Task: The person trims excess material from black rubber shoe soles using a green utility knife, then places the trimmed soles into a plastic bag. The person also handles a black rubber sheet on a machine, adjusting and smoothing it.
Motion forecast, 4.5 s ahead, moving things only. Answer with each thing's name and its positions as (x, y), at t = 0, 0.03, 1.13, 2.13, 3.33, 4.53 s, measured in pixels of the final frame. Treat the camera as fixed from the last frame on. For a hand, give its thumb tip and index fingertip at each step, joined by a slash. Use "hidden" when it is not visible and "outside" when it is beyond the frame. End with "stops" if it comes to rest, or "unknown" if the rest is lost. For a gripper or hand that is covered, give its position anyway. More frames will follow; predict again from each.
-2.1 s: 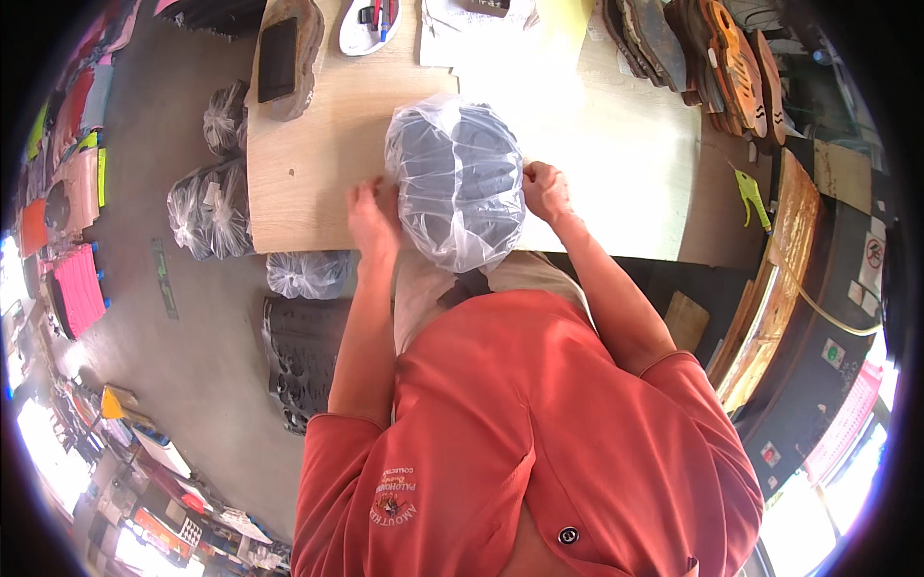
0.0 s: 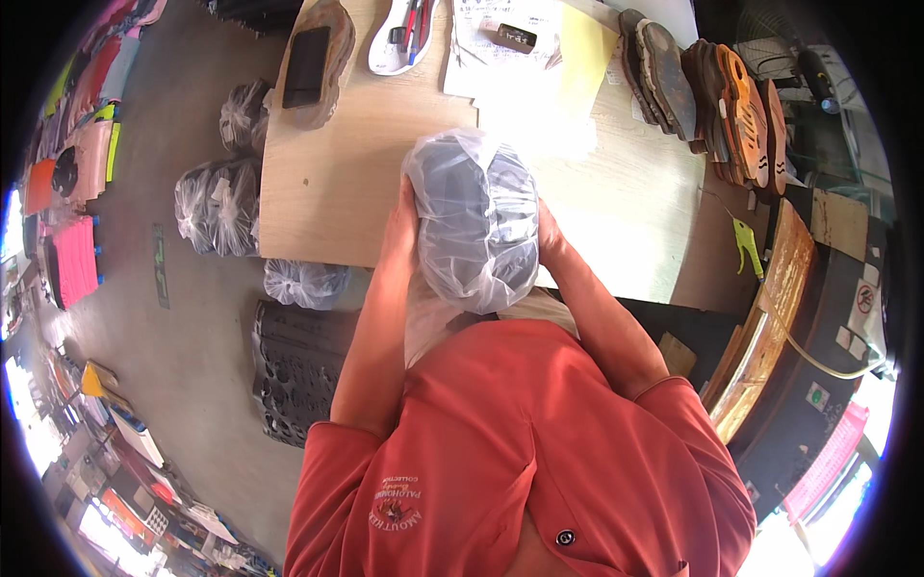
clear plastic bag of black soles: (472, 219) (472, 219) (490, 217) (434, 180) (445, 220) (445, 233)
left hand: (399, 176)/(419, 184) (398, 177)/(420, 185) (406, 170)/(445, 166) (405, 191)/(425, 186) (460, 243)/(433, 188) (457, 306)/(420, 258)
right hand: (511, 189)/(488, 190) (511, 190)/(489, 190) (541, 191)/(515, 190) (460, 203)/(448, 188) (438, 154)/(442, 149) (407, 198)/(379, 176)

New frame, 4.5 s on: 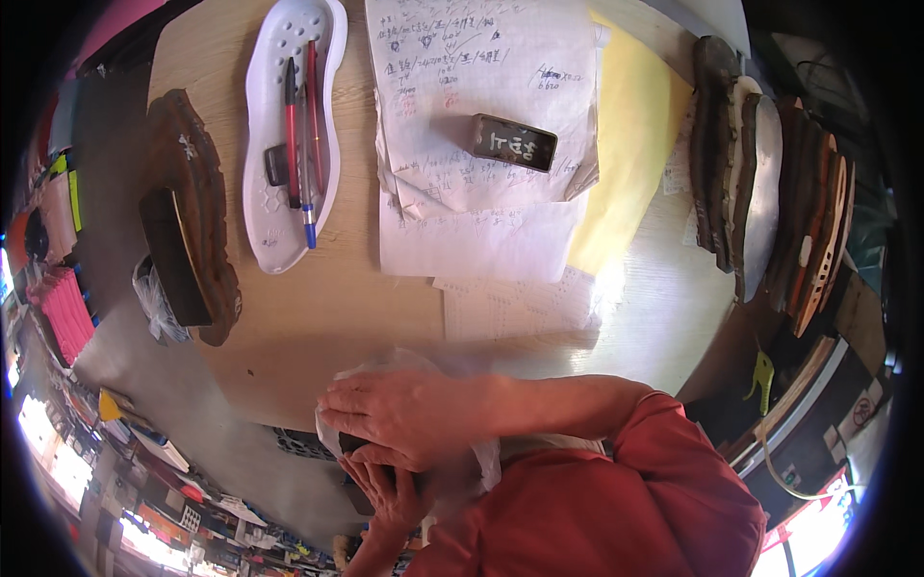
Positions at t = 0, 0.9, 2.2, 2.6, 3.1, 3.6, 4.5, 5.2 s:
clear plastic bag of black soles: (416, 440) (412, 431) (415, 435) (414, 430) (418, 440) (416, 438) (414, 437) (407, 457)
left hand: (438, 477)/(395, 449) (440, 480)/(399, 460) (429, 482)/(397, 463) (432, 477)/(413, 459) (434, 460)/(411, 435) (439, 445)/(398, 430) (444, 432)/(404, 415) (437, 444)/(413, 433)
right hand: (364, 462)/(325, 418) (363, 465)/(324, 425) (368, 463)/(331, 427) (375, 466)/(336, 428) (376, 452)/(345, 386) (371, 420)/(346, 347) (403, 383)/(400, 368) (376, 464)/(372, 451)

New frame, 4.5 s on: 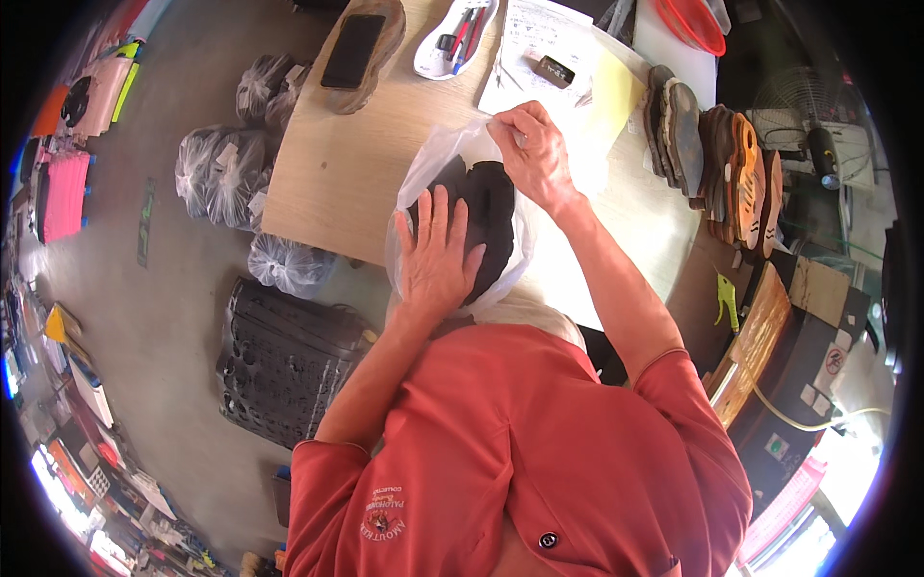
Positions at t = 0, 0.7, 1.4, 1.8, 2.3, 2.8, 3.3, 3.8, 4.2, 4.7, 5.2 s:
clear plastic bag of black soles: (462, 224) (453, 235) (448, 242) (456, 251) (465, 232) (460, 227) (453, 242) (417, 246) (416, 253) (429, 238) (427, 241)
left hand: (476, 250)/(459, 203) (474, 245)/(464, 215) (394, 308)/(395, 305) (425, 309)/(416, 286) (431, 283)/(423, 245) (486, 270)/(498, 256) (461, 266)/(475, 287) (502, 241)/(475, 191) (514, 241)/(493, 210) (484, 236)/(493, 225) (460, 249)/(461, 230)
right hand: (495, 128)/(495, 123) (436, 211)/(437, 199) (433, 222)/(441, 214) (446, 210)/(462, 200) (480, 281)/(448, 227) (478, 262)/(454, 209) (509, 234)/(479, 196) (501, 277)/(460, 266) (527, 213)/(476, 199) (521, 256)/(511, 239) (470, 226)/(453, 204)

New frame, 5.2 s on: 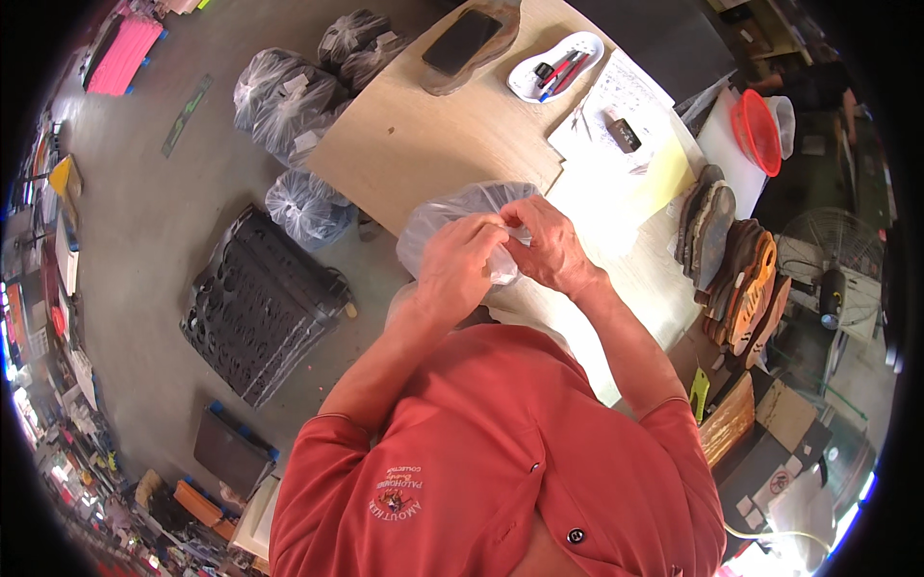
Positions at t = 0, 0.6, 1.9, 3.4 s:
clear plastic bag of black soles: (465, 235) (458, 240) (461, 243) (463, 195)
left hand: (492, 255)/(502, 237) (513, 258)/(522, 246) (500, 237)/(506, 216) (462, 224)/(442, 175)
right hand: (507, 238)/(501, 213) (515, 215)/(509, 202) (513, 241)/(506, 200) (461, 214)/(467, 186)

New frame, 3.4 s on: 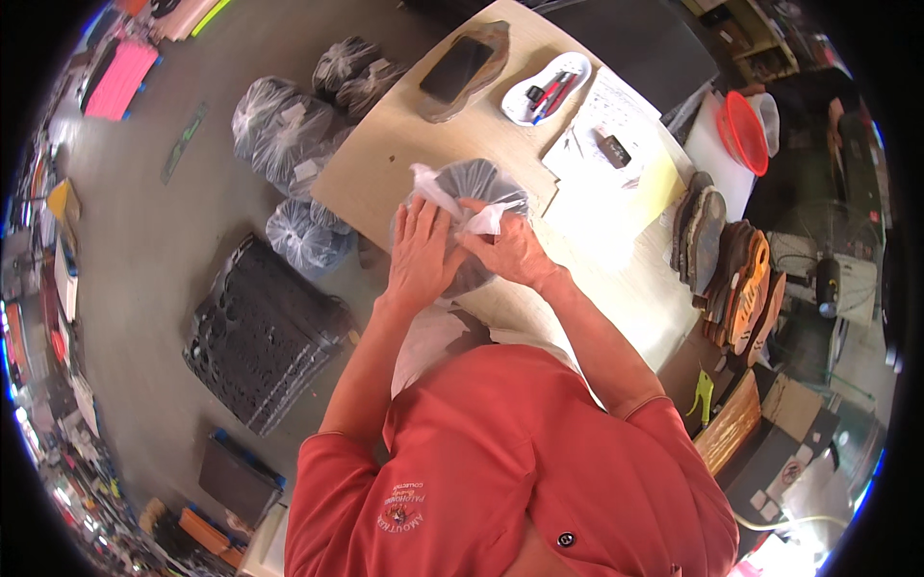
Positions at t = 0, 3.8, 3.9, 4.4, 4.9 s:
left hand: (464, 247)/(444, 201) (549, 567)/(558, 569) (548, 567)/(558, 568) (549, 569)/(555, 569) (544, 574)/(551, 564)
right hand: (464, 237)/(468, 210) outside outside outside outside

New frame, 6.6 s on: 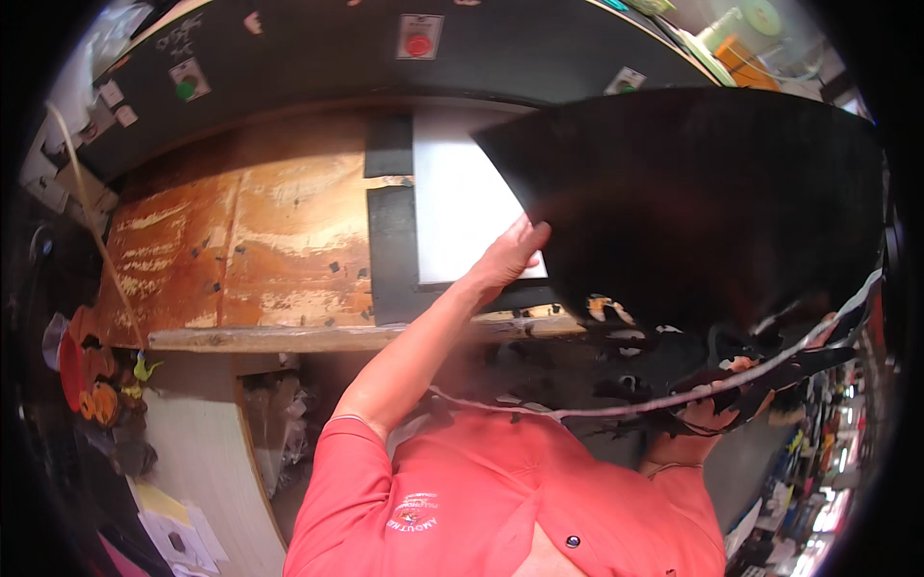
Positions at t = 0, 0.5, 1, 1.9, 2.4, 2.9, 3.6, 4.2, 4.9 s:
black rubber sheet with cutouts: (686, 252) (533, 250) (522, 240) (526, 275) (538, 248) (521, 240) stops
left hand: (554, 225)/(543, 213) (441, 183)/(446, 194) (414, 211)/(414, 218) (406, 193)/(412, 194) (382, 186)/(383, 192) (417, 209)/(408, 194) (157, 311)/(130, 318) (63, 343)/(64, 337) (143, 17)/(148, 8)
right hand: (798, 324)/(811, 322) (634, 307)/(637, 298) (528, 352)/(535, 303) (687, 338)/(686, 333) (677, 271)/(676, 264) (548, 213)/(565, 185) (577, 199)/(581, 183) (582, 197)/(585, 182) (567, 205)/(575, 188)

